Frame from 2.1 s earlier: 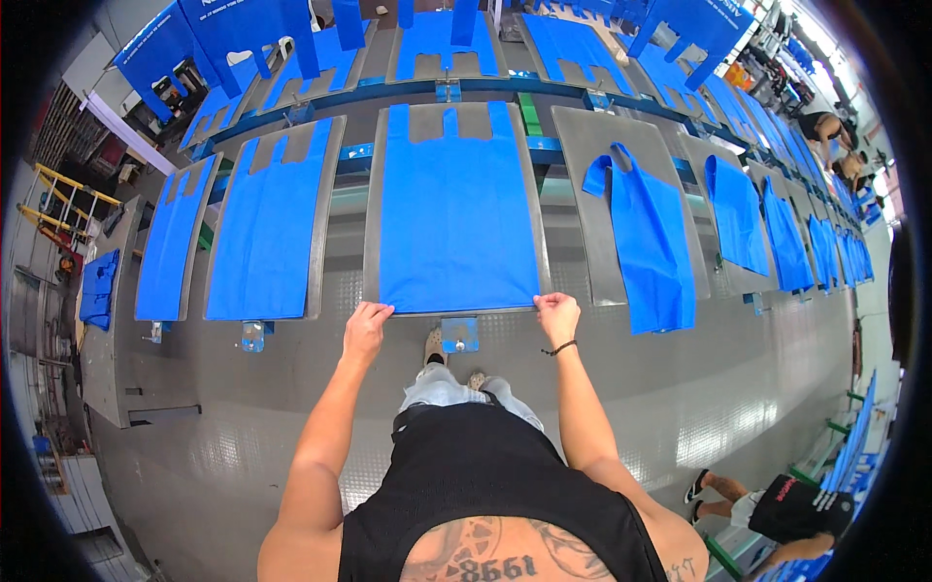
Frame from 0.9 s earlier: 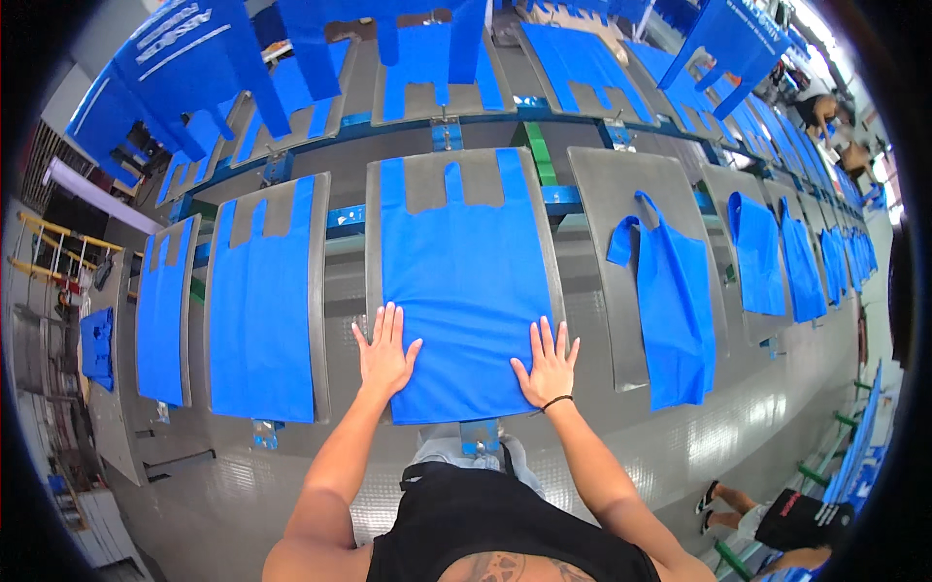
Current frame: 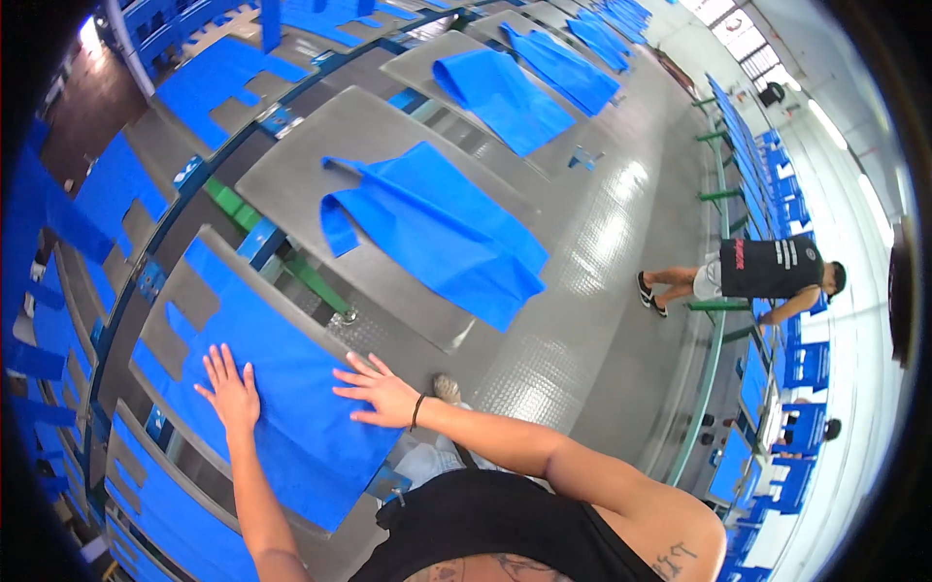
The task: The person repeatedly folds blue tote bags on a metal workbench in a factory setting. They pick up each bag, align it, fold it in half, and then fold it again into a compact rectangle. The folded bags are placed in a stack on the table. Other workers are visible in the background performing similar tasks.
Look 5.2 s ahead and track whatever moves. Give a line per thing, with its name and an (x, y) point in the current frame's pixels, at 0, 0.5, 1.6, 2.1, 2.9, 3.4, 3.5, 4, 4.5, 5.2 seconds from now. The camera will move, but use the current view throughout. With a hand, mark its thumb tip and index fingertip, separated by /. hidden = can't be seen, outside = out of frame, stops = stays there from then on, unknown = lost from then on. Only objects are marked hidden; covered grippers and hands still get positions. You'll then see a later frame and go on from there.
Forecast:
blue tote bag: (437, 233) (429, 239) (322, 124) (364, 193) (384, 210) (393, 215) stops
left hand: (249, 367)/(224, 346) (475, 326)/(485, 308) (297, 211)/(294, 200) (390, 302)/(385, 296) (424, 332)/(421, 329) (429, 338)/(427, 331) (430, 340)/(427, 333) stops
right hand: (359, 411)/(342, 382) (522, 249)/(522, 245) (445, 116)/(439, 110) (463, 192)/(464, 191) (488, 211)/(490, 209) (496, 214)/(499, 212) (497, 215)/(500, 212) stops

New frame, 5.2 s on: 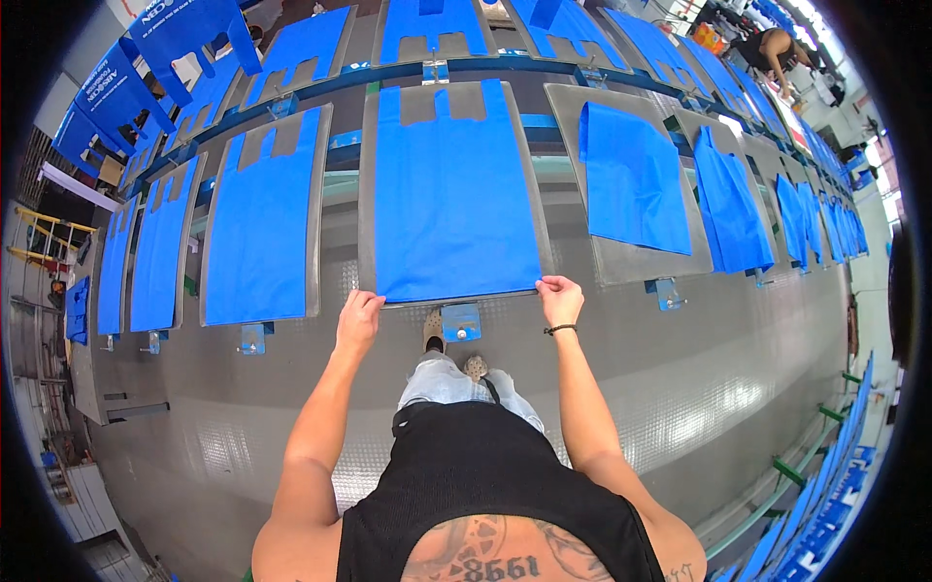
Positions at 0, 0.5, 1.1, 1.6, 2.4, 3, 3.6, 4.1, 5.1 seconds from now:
blue tote bag: (453, 204) (455, 206) (452, 156) (438, 111) (437, 167) (417, 43) (444, 164) (445, 186) (454, 205)
left hand: (380, 305)/(383, 300) (380, 307)/(384, 301) (345, 168)/(350, 164) (347, 178)/(347, 171) (370, 244)/(370, 243) (311, 69)/(310, 63) (377, 246)/(377, 241) (382, 282)/(381, 278) (381, 305)/(384, 298)
right hand: (538, 282)/(543, 280) (538, 283)/(545, 282) (541, 141)/(546, 133) (540, 165)/(542, 162) (529, 222)/(530, 217) (544, 48)/(546, 44) (529, 227)/(532, 223) (535, 261)/(538, 258) (538, 278)/(544, 274)

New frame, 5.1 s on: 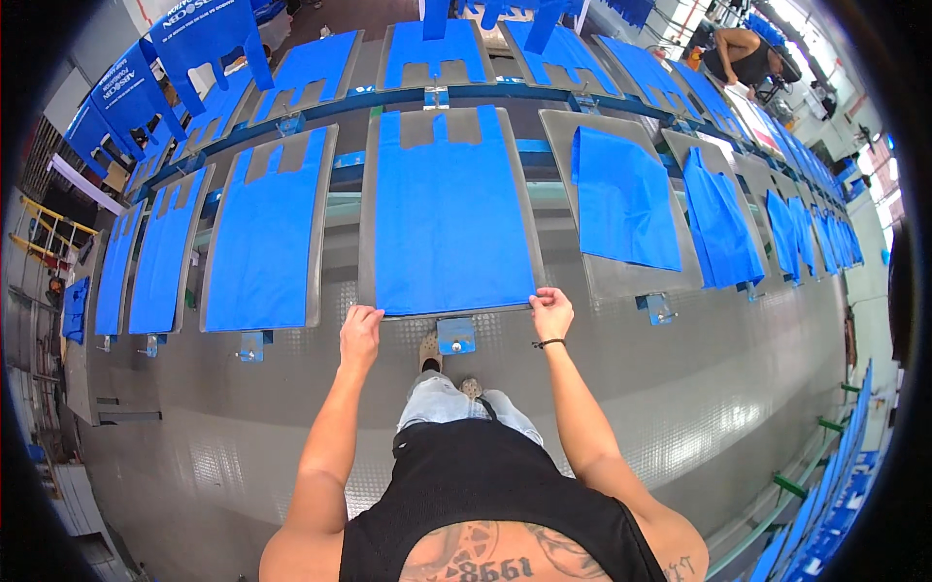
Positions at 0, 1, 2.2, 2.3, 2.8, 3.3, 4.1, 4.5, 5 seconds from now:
blue tote bag: (625, 201) (625, 201) (644, 178) (657, 145) (671, 57) (621, 155) (629, 201) (630, 211) (628, 214)
left hand: (379, 318)/(382, 312) (388, 324)/(385, 312) (582, 192)/(582, 193) (595, 105)/(594, 107) (606, 53)/(606, 46) (564, 202)/(561, 198) (570, 268)/(567, 262) (573, 280)/(569, 274) (573, 284)/(568, 287)
right hand: (532, 296)/(538, 292) (533, 310)/(542, 298) (668, 211)/(664, 214) (678, 134)/(677, 139) (703, 112)/(701, 116) (657, 212)/(656, 216) (671, 262)/(670, 268) (673, 270)/(672, 277) (674, 275)/(674, 284)

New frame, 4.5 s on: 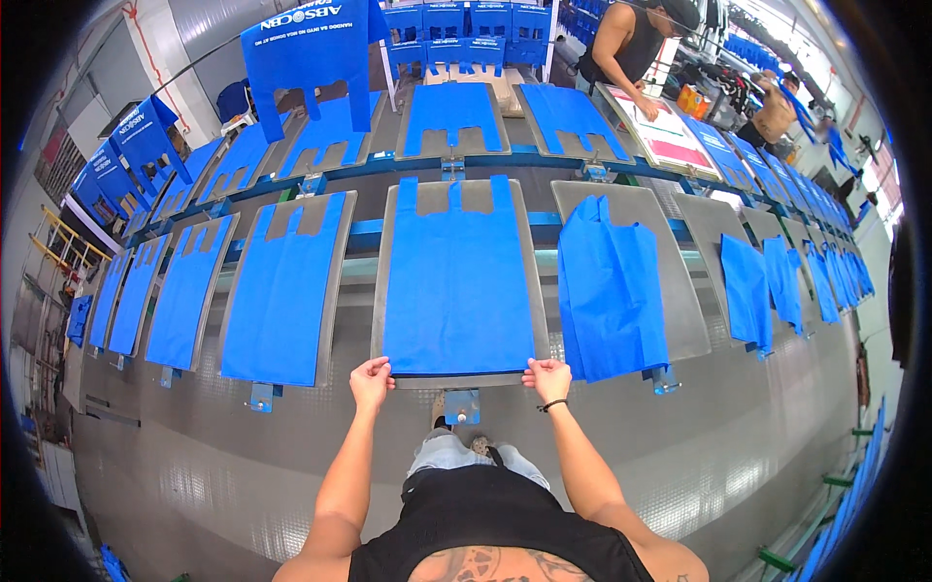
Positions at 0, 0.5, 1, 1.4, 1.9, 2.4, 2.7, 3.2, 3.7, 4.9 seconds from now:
blue tote bag: (612, 294) (612, 294) (612, 294) (612, 294) (612, 294) (612, 294) (614, 290) (640, 250) (645, 112) (637, 275)
left hand: (387, 364)/(387, 357) (387, 369)/(384, 371) (388, 373)/(386, 380) (387, 375)/(383, 381) (390, 388)/(375, 388) (517, 383)/(512, 354) (582, 386)/(597, 347) (602, 273)/(603, 263) (604, 54)/(614, 43) (590, 355)/(599, 342)
right hand: (529, 357)/(531, 365) (530, 363)/(532, 373) (530, 366)/(533, 375) (531, 367)/(535, 375) (534, 377)/(540, 386) (646, 374)/(655, 369) (655, 377)/(658, 353) (703, 288)/(700, 278) (734, 114)/(734, 102) (689, 342)/(686, 332)

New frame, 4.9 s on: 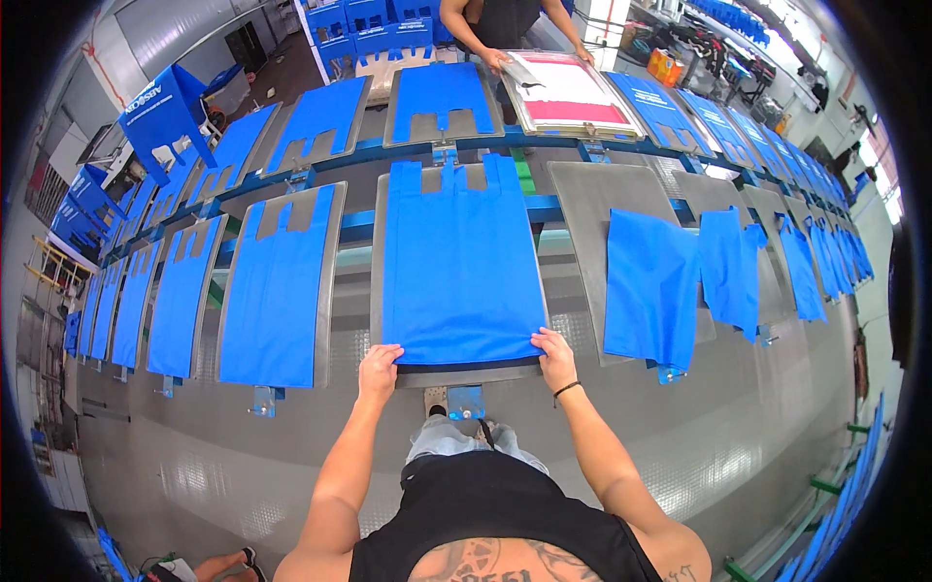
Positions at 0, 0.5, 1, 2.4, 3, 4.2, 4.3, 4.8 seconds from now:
blue tote bag: (460, 272) (462, 280) (463, 286) (466, 288) (465, 293) (463, 293) (461, 292) (453, 275)
blue tote bag: hidden hidden hidden hidden hidden (587, 434) (572, 440) (549, 387)
left hand: (392, 363)/(401, 350) (395, 374)/(404, 362) (397, 381)/(406, 369) (395, 389)/(407, 379) (396, 387)/(402, 381) (403, 392)/(404, 382) (401, 392)/(401, 384) (383, 331)/(384, 330)

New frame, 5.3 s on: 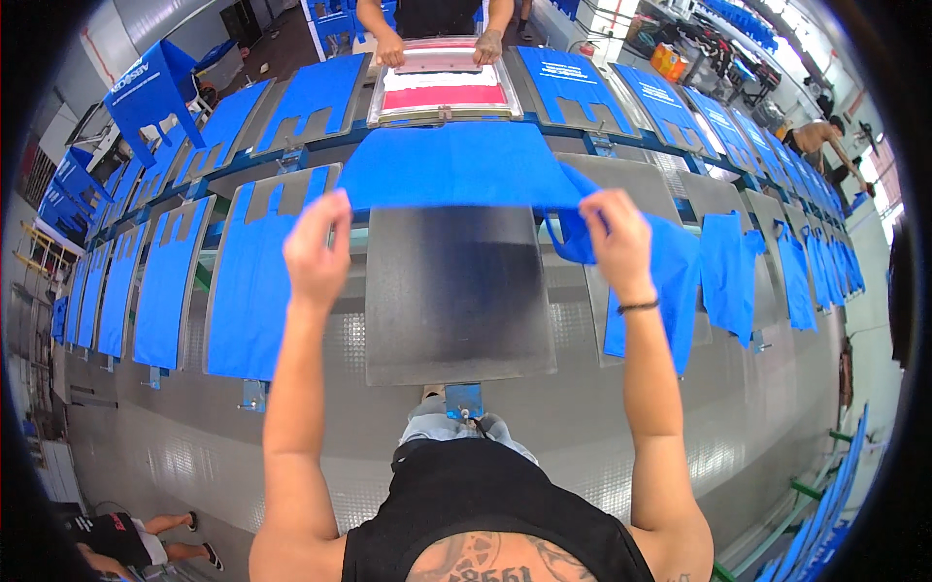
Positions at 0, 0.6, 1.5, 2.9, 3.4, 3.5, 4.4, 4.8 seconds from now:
blue tote bag: (454, 167) (455, 246) (460, 189) (459, 266) (457, 266) (458, 266) (460, 276) (462, 279)
blue tote bag: (574, 226) (549, 387) (549, 231) (599, 390) (663, 287) stops
left hand: (344, 209)/(344, 201) (391, 327)/(390, 322) (383, 263)/(382, 257) (385, 354)/(385, 350) (394, 354)/(394, 350) (394, 354)/(394, 350) (394, 373)/(395, 368) (394, 376)/(396, 371)
right hand: (587, 208)/(589, 205) (533, 322)/(531, 320) (541, 264)/(535, 263) (634, 319)/(634, 316) (515, 344)/(516, 307) (506, 362)/(509, 326) (538, 366)/(533, 360) (543, 368)/(535, 361)

